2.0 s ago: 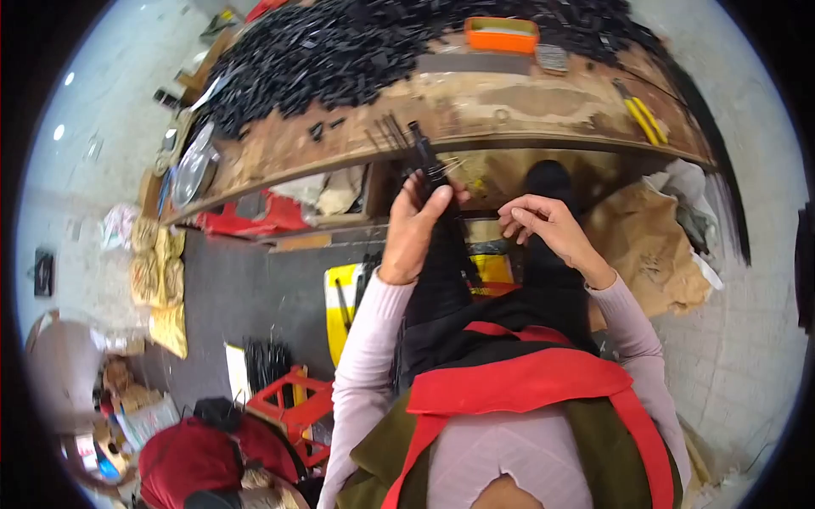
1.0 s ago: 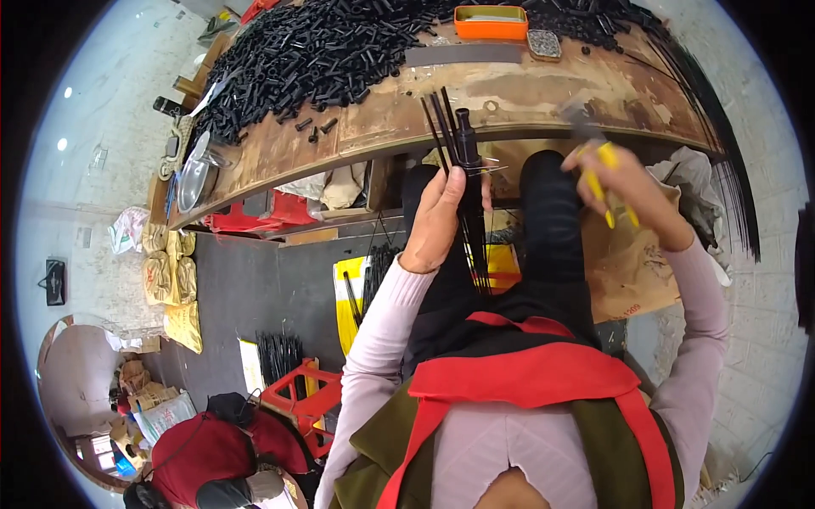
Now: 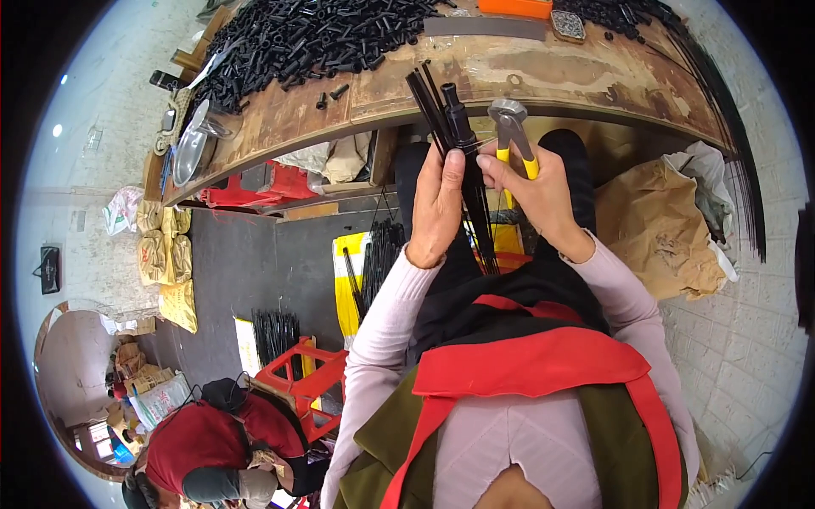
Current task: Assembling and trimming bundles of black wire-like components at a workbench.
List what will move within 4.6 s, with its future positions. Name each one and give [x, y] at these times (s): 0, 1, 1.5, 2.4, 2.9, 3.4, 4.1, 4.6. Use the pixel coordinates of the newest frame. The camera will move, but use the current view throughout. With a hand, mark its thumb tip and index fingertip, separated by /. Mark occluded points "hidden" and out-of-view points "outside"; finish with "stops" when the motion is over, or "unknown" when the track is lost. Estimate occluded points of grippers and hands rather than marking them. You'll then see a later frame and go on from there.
bundle of black umbrella ribs: [463, 178] [476, 210] [461, 187] [472, 219] [499, 208] [475, 192] [468, 191] [457, 193]
yellow-handled pincers: [513, 146] [539, 246] [521, 235] [528, 254] [584, 239] [580, 221] [550, 180] [539, 191]
large black plastic runner tube: [457, 117] [492, 165] [438, 96] [480, 177] [509, 162] [464, 130] [454, 132] [441, 133]
left hand: [455, 149]/[467, 134] [503, 229]/[505, 213] [449, 132]/[461, 130] [499, 228]/[505, 202] [530, 227]/[525, 208] [508, 197]/[501, 194] [502, 196]/[492, 192] [491, 191]/[481, 188]
right hand: [484, 163]/[483, 155] [504, 266]/[507, 253] [497, 246]/[492, 231] [503, 283]/[504, 253] [543, 239]/[544, 225] [573, 230]/[563, 205] [541, 184]/[535, 160] [536, 192]/[525, 176]

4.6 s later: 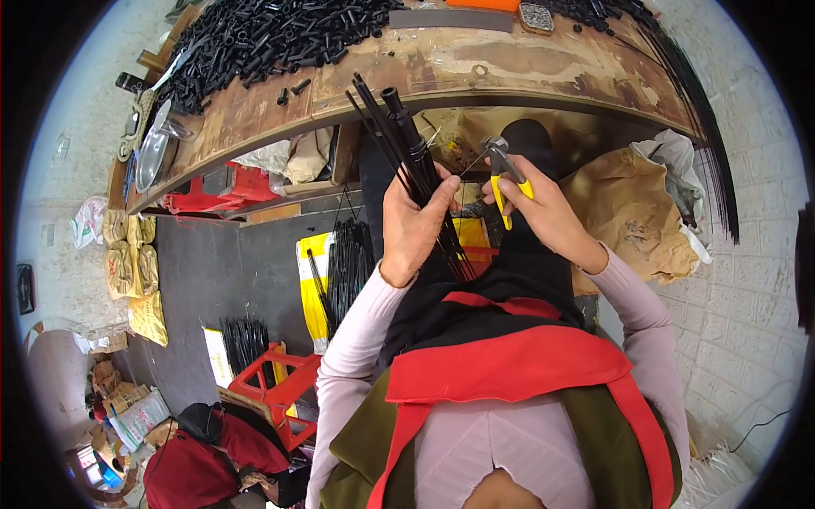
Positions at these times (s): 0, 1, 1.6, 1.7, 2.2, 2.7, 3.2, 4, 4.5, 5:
bundle of black umbrella ribs: [420, 185] [410, 186] [399, 195] [403, 197] [412, 191] [413, 178] [415, 179] [421, 186] [433, 177] [432, 168]
yellow-handled pincers: [507, 178] [494, 186] [514, 230] [521, 232] [562, 152] [632, 73] stops
large black plastic runner tube: [404, 123] [390, 126] [405, 155] [387, 162] [410, 158] [393, 111] [398, 116] [407, 127] [427, 113] [430, 96]
left hand: [456, 181]/[446, 179] [447, 187]/[437, 183] [443, 207]/[436, 206] [447, 209]/[439, 208] [446, 193]/[441, 196] [427, 158]/[427, 148] [426, 159]/[434, 155] [408, 168]/[452, 169] [429, 157]/[449, 150] [443, 142]/[444, 126]
right hand: [502, 181]/[491, 166] [486, 196]/[498, 204] [484, 223]/[498, 253] [488, 227]/[501, 255] [548, 158]/[554, 159] [509, 104]/[494, 95] [437, 142]/[431, 132] [452, 152]/[439, 144] [468, 138]/[455, 135] [468, 115]/[461, 112]

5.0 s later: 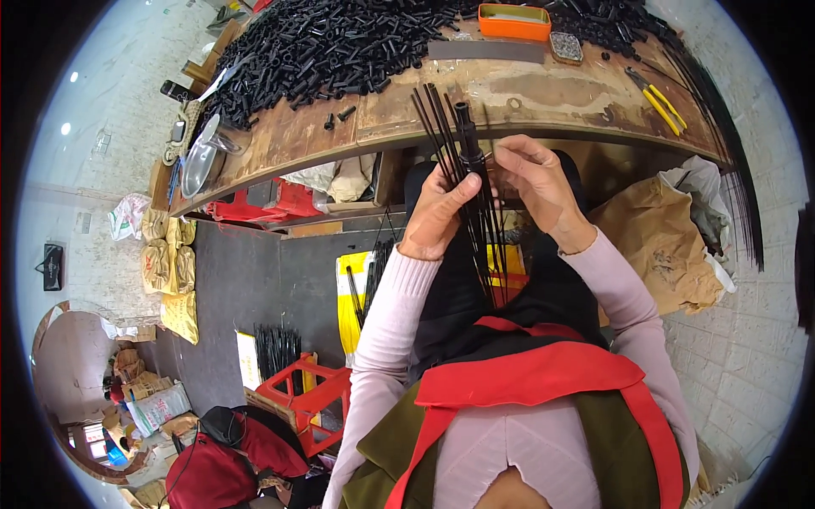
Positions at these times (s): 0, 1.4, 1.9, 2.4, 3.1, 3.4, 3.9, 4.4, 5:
bundle of black umbrella ribs: [469, 201] [463, 181] [471, 184] [490, 191] [474, 188] [472, 184] [486, 184] [494, 191] [495, 200]
large black plastic runner tube: [467, 132] [472, 88] [462, 68] stops
small black plastic end cap: hidden [451, 137] [457, 138] [490, 156] [471, 136] [473, 133] [501, 86] stops
thin silver tie wire: hidden hidden hidden [524, 168] [504, 160] hidden hidden hidden hidden
left hand: [479, 178]/[480, 162] [470, 161]/[472, 160] [473, 161]/[481, 155] [505, 186]/[510, 156] [485, 172]/[489, 158] [486, 171]/[487, 157] [490, 169]/[496, 164] [493, 166]/[505, 163] [505, 196]/[508, 184]
right hand: [502, 152]/[496, 149] [479, 80]/[472, 68] [493, 116]/[483, 115] [497, 157]/[487, 149] [480, 142]/[467, 131] [476, 137]/[468, 136] [496, 68]/[490, 59] [556, 161]/[551, 159] [534, 165]/[538, 159]

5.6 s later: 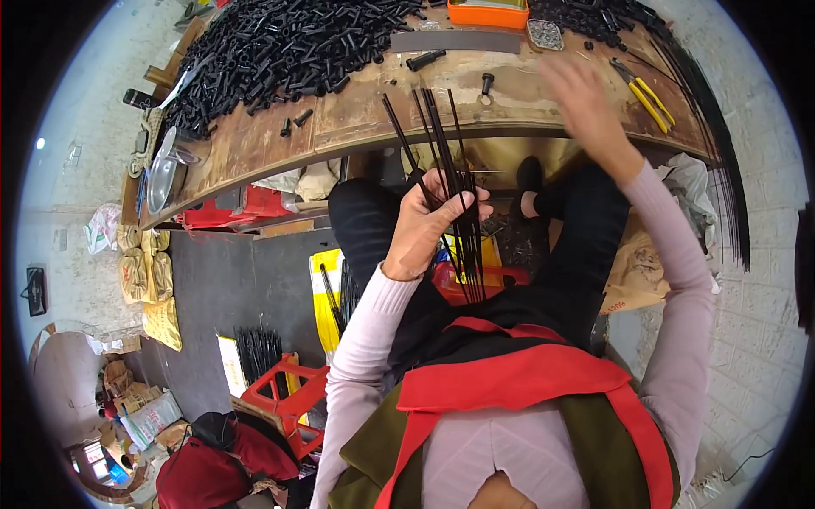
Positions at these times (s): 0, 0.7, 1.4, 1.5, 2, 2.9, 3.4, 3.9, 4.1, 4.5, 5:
bundle of black umbrella ribs: [456, 201] [480, 232] [473, 230] [475, 232] [502, 305] [483, 199] [500, 204] [459, 87] [395, 85] [298, 104] [348, 119]
thin silver tie wire: [485, 171] [520, 225] [490, 207] [494, 212] hidden hidden hidden hidden hidden hidden hidden
left hand: [470, 195]/[469, 185] [492, 244]/[504, 227] [485, 228]/[493, 212] [489, 236]/[498, 220] [508, 320]/[519, 318] [473, 173]/[497, 170] [516, 216]/[529, 190] [417, 306]/[430, 291] [445, 227]/[466, 193] [263, 106]/[291, 76] [381, 143]/[390, 103]
right hand: [565, 94]/[546, 71] [555, 224]/[544, 212] [536, 214]/[519, 194] [536, 232]/[521, 214] [571, 319]/[559, 320] [473, 144]/[446, 110] [490, 116]/[502, 136] outside [638, 1]/[611, 6] [564, 192]/[526, 179] [516, 78]/[465, 69]

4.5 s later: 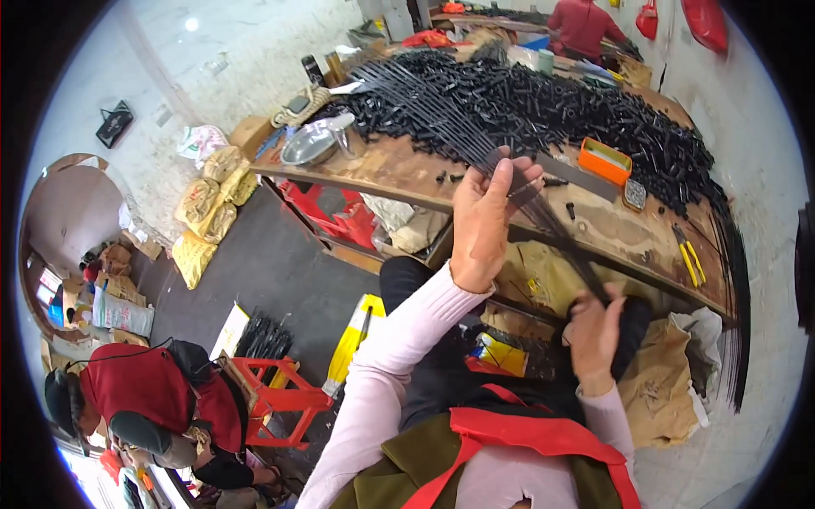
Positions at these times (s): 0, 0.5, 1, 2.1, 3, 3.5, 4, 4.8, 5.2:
bundle of black umbrella ribs: [499, 172] [530, 197] [580, 241] [559, 334] [552, 295] [559, 282] [564, 276] [561, 273] [551, 272]
single black umbrella rib: hidden hidden hidden [539, 281] [535, 256] [528, 230] [396, 227] hidden hidden
left hand: [501, 161]/[512, 154] [543, 218]/[551, 201] [573, 270]/[587, 272] [548, 353]/[554, 351] [550, 316]/[557, 317] [529, 293]/[534, 302] [358, 247]/[373, 242] [450, 277]/[449, 270] [542, 303]/[552, 305]
right hand: [616, 299]/[594, 285] [619, 210]/[596, 200] [595, 206]/[569, 198] [563, 272]/[536, 282] [550, 301]/[545, 287] [554, 284]/[550, 285] [558, 281]/[552, 282] [550, 286]/[545, 287] [544, 272]/[540, 275]

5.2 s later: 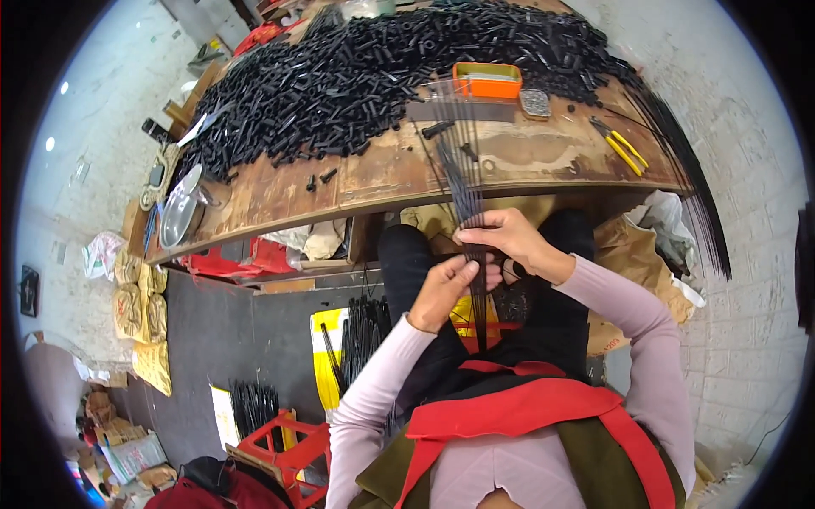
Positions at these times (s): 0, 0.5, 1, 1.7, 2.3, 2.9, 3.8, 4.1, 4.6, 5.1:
bundle of black umbrella ribs: [471, 229] [457, 174] [419, 88] [516, 133] [447, 182] [380, 220] [391, 187] [443, 181] [491, 205] [466, 166]
small black plastic end cap: [469, 151] [469, 151] [469, 151] [469, 151] [469, 151] [460, 135] hidden hidden hidden hidden
left hand: [475, 267]/[488, 261] [474, 195]/[481, 198] [458, 146]/[455, 126] [525, 116]/[527, 108] [462, 174]/[468, 155] [400, 246]/[421, 220] [391, 192]/[416, 182] [426, 161]/[460, 165] [447, 140]/[495, 152] [446, 86]/[458, 85]
right hand: [463, 235]/[459, 238] [532, 198]/[518, 187] [677, 151]/[677, 152] [616, 90]/[593, 64] [482, 122]/[453, 108] [463, 140]/[451, 124] [393, 74]/[363, 96] [418, 92]/[384, 108] [486, 239]/[474, 236] [463, 185]/[452, 183]

